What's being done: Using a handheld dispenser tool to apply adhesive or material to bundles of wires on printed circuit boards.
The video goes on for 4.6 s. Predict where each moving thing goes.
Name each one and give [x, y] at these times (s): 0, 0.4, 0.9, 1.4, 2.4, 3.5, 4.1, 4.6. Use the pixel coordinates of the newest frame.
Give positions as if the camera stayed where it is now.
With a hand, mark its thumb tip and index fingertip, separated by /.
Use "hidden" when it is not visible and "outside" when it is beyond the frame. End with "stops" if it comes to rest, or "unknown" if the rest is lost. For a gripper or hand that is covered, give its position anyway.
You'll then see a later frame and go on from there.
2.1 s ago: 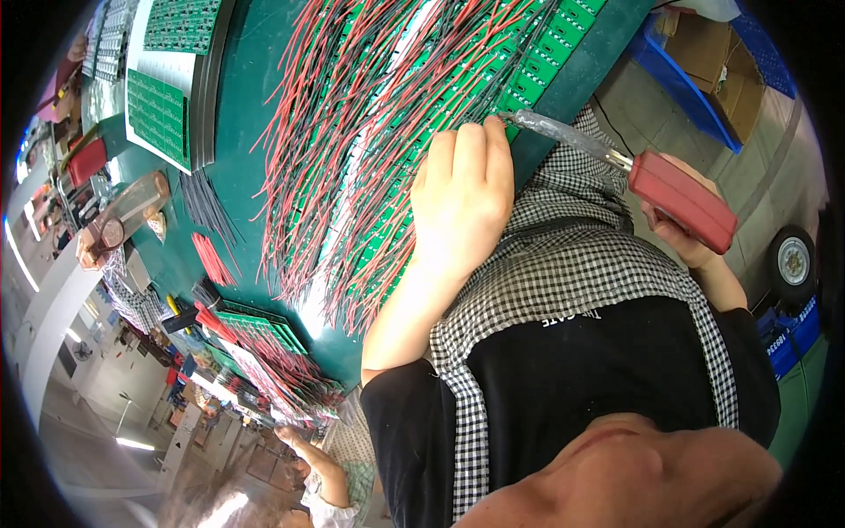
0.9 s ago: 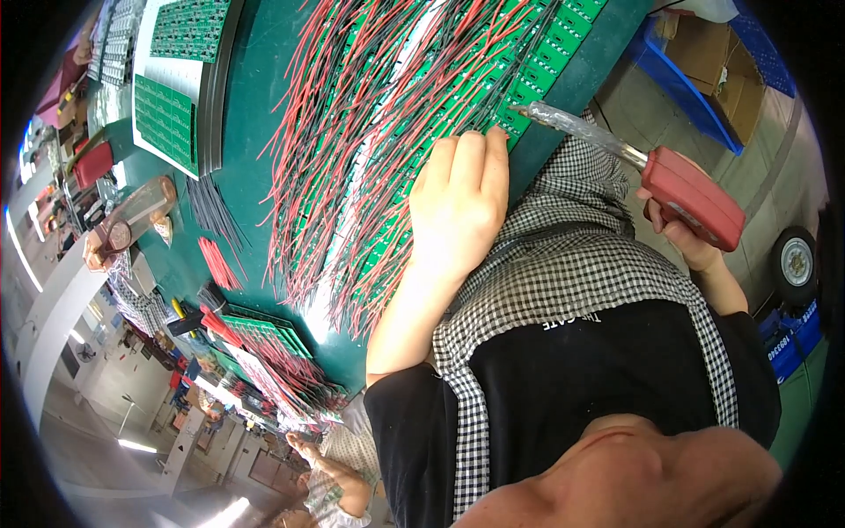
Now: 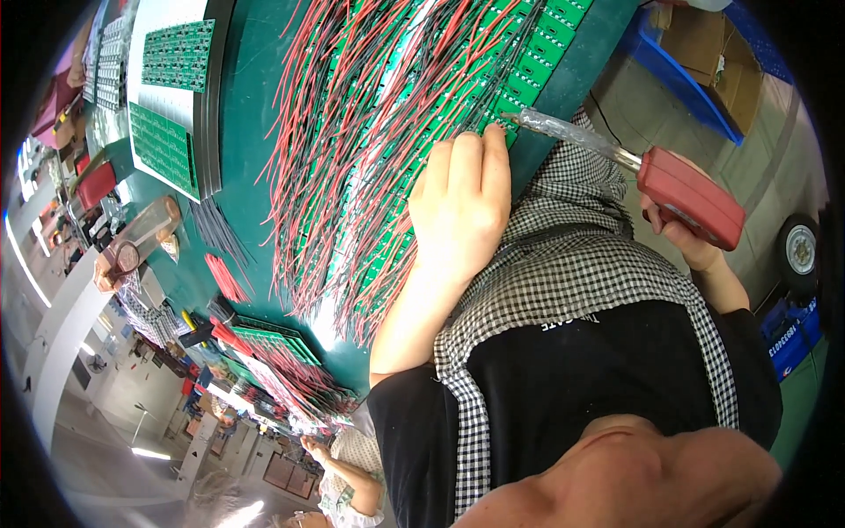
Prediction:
red soldering gun: [679, 193] [678, 194] [684, 198] [665, 204] [694, 184] [695, 185] [692, 188] [685, 198]
left hand: [489, 156]/[489, 127] [487, 159]/[484, 129] [486, 162]/[483, 132] [475, 162]/[487, 133] [494, 151]/[495, 123] [496, 154]/[496, 124] [505, 135]/[508, 114] [504, 144]/[507, 117]
right hand: [663, 232]/[652, 150] [657, 234]/[650, 157] [657, 237]/[654, 158] [642, 237]/[645, 161] [681, 226]/[662, 155] [676, 230]/[662, 166] [675, 232]/[665, 147] [669, 233]/[665, 152]

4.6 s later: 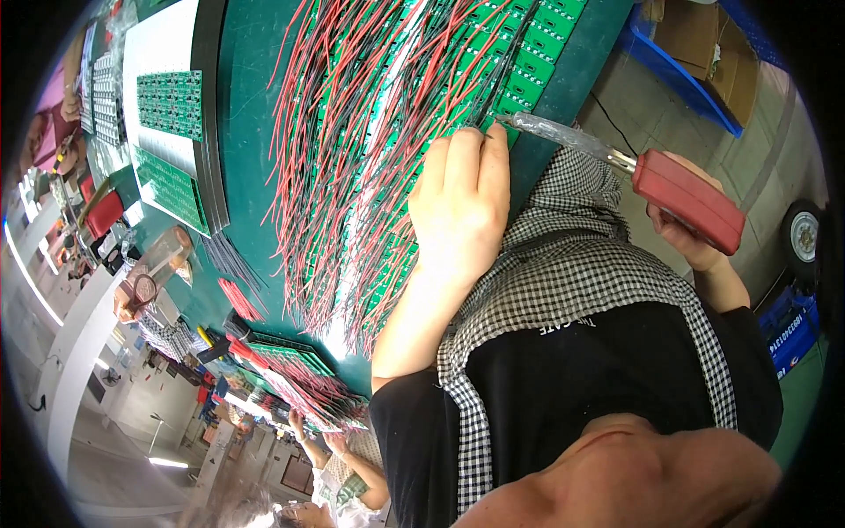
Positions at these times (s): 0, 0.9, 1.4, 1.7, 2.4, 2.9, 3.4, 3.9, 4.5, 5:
red soldering gun: [677, 195] [696, 184] [689, 186] [703, 178] [694, 182] [709, 177] [700, 176] [709, 175] [709, 165] [698, 171]
left hand: [491, 155]/[491, 129] [500, 134]/[509, 106] [505, 134]/[505, 106] [501, 134]/[511, 103] [498, 137]/[509, 106] [505, 136]/[509, 107] [513, 117]/[517, 87] [515, 117]/[516, 88] [518, 93]/[520, 67] [519, 98]/[519, 69]
right hand: [661, 232]/[655, 149] [681, 226]/[665, 147] [670, 226]/[664, 138] [688, 222]/[664, 158] [675, 222]/[663, 146] [693, 220]/[670, 154] [681, 218]/[673, 149] [693, 219]/[671, 150] [693, 210]/[676, 155] [682, 206]/[677, 130]

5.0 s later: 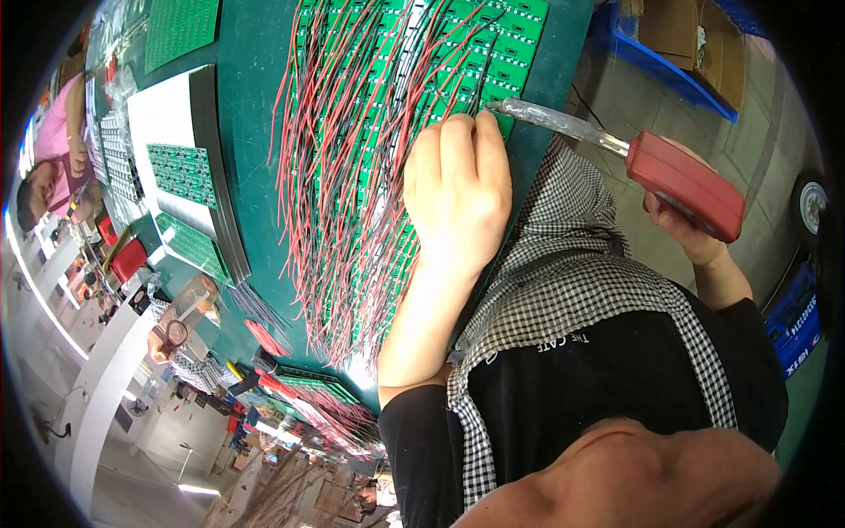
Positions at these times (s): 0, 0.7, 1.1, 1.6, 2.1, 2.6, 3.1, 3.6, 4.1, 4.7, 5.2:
red soldering gun: [675, 180] [709, 158] [709, 120] [621, 93] [478, 255] [563, 183] [669, 251] [727, 248] [723, 200] [705, 237] [718, 237]
left hand: [484, 143]/[479, 116] [517, 166]/[472, 99] [313, 250]/[281, 248] [276, 304]/[277, 301] [264, 303]/[262, 301] [262, 314]/[264, 311] [257, 313]/[250, 307] [253, 309]/[250, 301] [248, 311]/[249, 306] [248, 315]/[246, 312] [242, 323]/[239, 317]
right hand: [659, 219]/[650, 140] [699, 202]/[685, 135] [689, 152]/[674, 112] [618, 173]/[595, 114] [553, 322]/[553, 224] [551, 228]/[520, 170] [629, 269]/[626, 226] [690, 258]/[704, 213] [690, 216]/[702, 170] [670, 254]/[674, 212] [687, 255]/[694, 221]

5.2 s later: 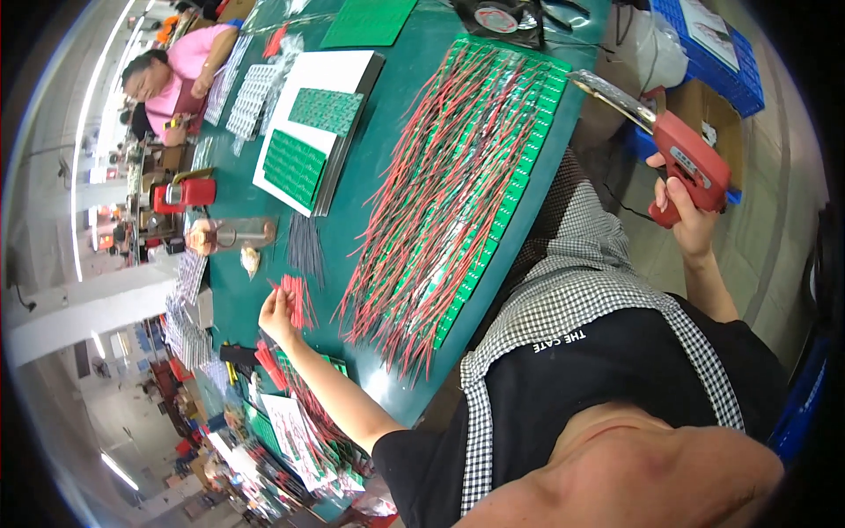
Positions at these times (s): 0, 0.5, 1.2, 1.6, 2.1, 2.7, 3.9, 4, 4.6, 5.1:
red soldering gun: [685, 154] [681, 145] [666, 130] [548, 140] [557, 126] [639, 142] [632, 133] [633, 135] [636, 130] [639, 132]
bunch of red wires: [279, 289] [295, 296] [288, 285] [509, 273] [508, 282] [566, 193] [524, 117] stops
left hand: [278, 290]/[277, 287] [286, 290]/[287, 288] [285, 283]/[284, 277] [526, 256]/[536, 253] [529, 267]/[534, 262] [560, 195]/[564, 194] [520, 131]/[516, 118] stops
right hand: [674, 177]/[668, 150] [668, 164]/[662, 133] [655, 154]/[648, 129] [561, 161]/[551, 122] [562, 188]/[546, 153] [613, 180]/[603, 149] [625, 154]/[611, 127] [625, 155]/[613, 129] [628, 149]/[615, 126] [631, 154]/[619, 124]

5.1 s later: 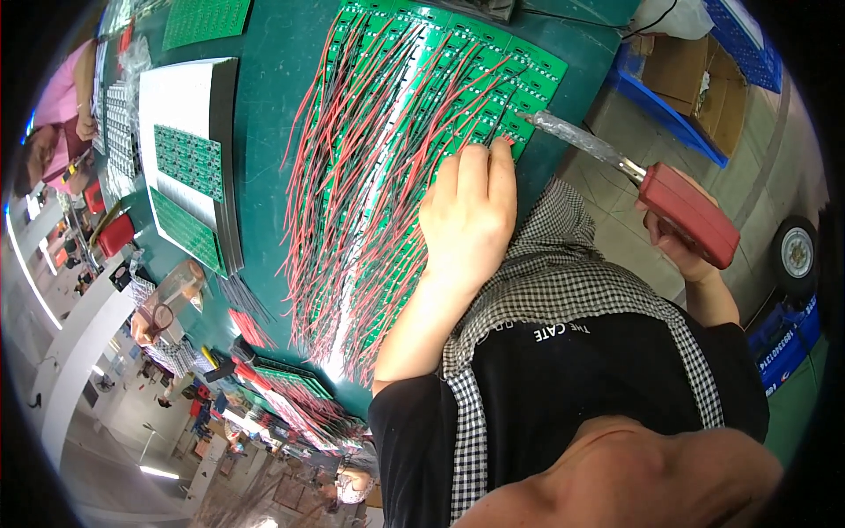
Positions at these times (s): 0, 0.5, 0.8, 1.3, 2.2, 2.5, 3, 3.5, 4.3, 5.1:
red soldering gun: [680, 209] [690, 207] [682, 199] [691, 199] [698, 204] [710, 199] [696, 199] [702, 197] [705, 194] [734, 208]
bunch of red wires: [507, 140] [507, 143] [508, 135] [526, 125] [528, 129] [532, 126] [540, 111] [542, 112] [550, 94] [552, 98]
left hand: [495, 165]/[495, 142] [494, 162]/[491, 142] [493, 163]/[492, 139] [512, 151]/[514, 126] [510, 156]/[518, 130] [514, 143]/[521, 125] [527, 138]/[531, 111] [526, 140]/[530, 114] [535, 128]/[539, 97] [536, 128]/[541, 100]
right hand: [657, 245]/[653, 167] [664, 249]/[665, 167] [663, 239]/[660, 165] [677, 242]/[660, 174] [680, 244]/[671, 166] [687, 239]/[674, 170] [676, 232]/[674, 159] [684, 234]/[667, 175] [684, 234]/[674, 191] [715, 244]/[705, 174]

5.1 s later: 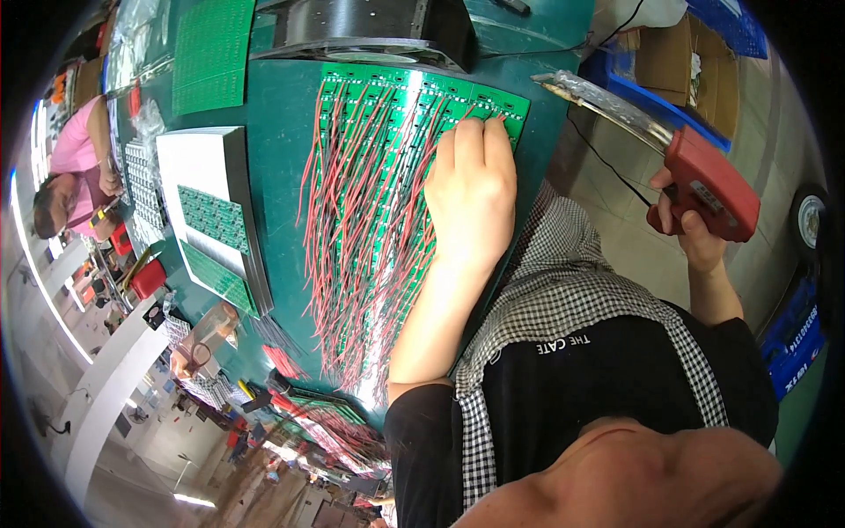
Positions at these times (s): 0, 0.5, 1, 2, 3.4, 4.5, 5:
red soldering gun: [704, 178] [713, 210] [663, 268] [643, 340] [652, 315] [471, 330] [461, 328]
bunch of red wires: [500, 119] [321, 289] [272, 345] hidden hidden hidden hidden
bunch of black wires: hidden hidden hidden [260, 300] [270, 334] [426, 378] [466, 377]
left hand: [492, 149]/[490, 123] [337, 289]/[332, 288] [270, 346]/[268, 346] [279, 305]/[271, 305] [263, 332]/[258, 328] [430, 387]/[439, 367] [469, 378]/[482, 367]
right hand: [688, 220]/[670, 152] [688, 228]/[685, 176] [638, 287]/[641, 247] [617, 345]/[620, 314] [628, 323]/[628, 299] [469, 367]/[453, 314] [459, 364]/[444, 325]

